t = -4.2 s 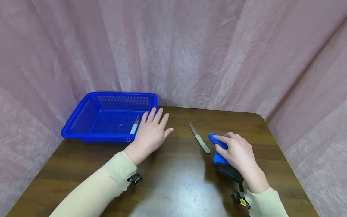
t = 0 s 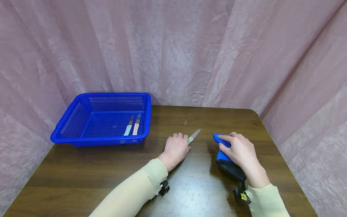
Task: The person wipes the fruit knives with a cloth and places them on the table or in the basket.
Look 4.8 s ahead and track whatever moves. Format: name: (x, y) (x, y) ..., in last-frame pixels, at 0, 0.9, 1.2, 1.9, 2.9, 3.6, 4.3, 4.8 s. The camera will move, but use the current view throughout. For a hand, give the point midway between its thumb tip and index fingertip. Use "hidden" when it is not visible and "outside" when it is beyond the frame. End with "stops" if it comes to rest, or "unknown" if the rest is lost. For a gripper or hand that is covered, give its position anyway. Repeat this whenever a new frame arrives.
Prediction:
green-handled fruit knife: (190, 140) (185, 138) (181, 137) (171, 138) stops
blue cloth mitt with black trim: (225, 157) (222, 156) (218, 155) (208, 154) (201, 153) (194, 153) stops
left hand: (185, 145) (175, 140) (171, 140) (164, 142) stops
right hand: (217, 139) (214, 138) (210, 137) (199, 136) (191, 136) (183, 136) stops

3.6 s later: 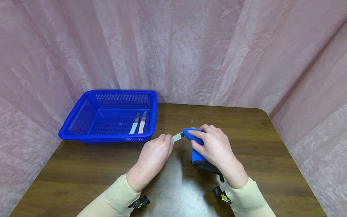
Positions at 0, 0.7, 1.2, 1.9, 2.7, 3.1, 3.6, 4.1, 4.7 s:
blue cloth mitt with black trim: (201, 153) (198, 154) (199, 154) (203, 152) (207, 150) (208, 149) (210, 148) (205, 149) (199, 153)
right hand: (189, 135) (187, 137) (187, 136) (192, 134) (197, 131) (199, 130) (202, 129) (196, 130) (187, 136)

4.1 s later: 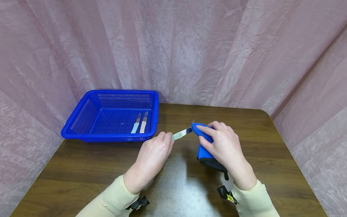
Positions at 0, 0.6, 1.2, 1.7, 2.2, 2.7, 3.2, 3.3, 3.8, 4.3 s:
blue cloth mitt with black trim: (207, 150) (200, 153) (200, 154) (202, 153) (205, 151) (207, 150) (210, 149) stops
right hand: (197, 131) (189, 137) (188, 137) (191, 136) (194, 133) (198, 131) (201, 129) (201, 129) stops

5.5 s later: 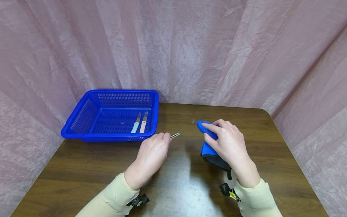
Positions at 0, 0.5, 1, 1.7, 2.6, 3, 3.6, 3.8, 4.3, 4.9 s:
blue cloth mitt with black trim: (210, 148) (210, 148) (211, 148) (205, 150) (200, 154) (199, 153) (203, 152) (204, 151) (208, 150) (209, 148)
right hand: (203, 128) (203, 128) (203, 128) (196, 131) (188, 137) (188, 137) (193, 134) (195, 133) (199, 131) (202, 128)

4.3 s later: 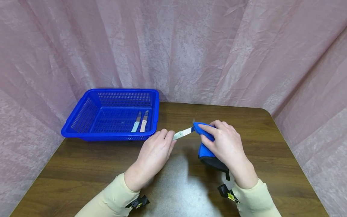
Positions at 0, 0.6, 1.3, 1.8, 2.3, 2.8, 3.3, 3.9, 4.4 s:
blue cloth mitt with black trim: (208, 149) (210, 148) (212, 147) (204, 150) (200, 153) (199, 153) (201, 153) (205, 150) (207, 149)
right hand: (199, 130) (202, 128) (204, 127) (194, 131) (188, 136) (188, 137) (190, 136) (194, 132) (198, 130)

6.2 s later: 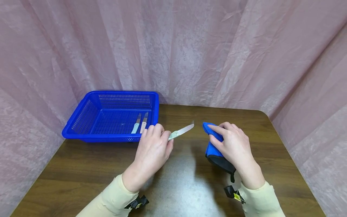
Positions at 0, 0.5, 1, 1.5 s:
green-handled fruit knife: (174, 134) (167, 131) (156, 124) (142, 115)
left hand: (168, 137) (160, 136) (150, 129) (138, 121)
right hand: (208, 130) (207, 132) (206, 134) (204, 136)

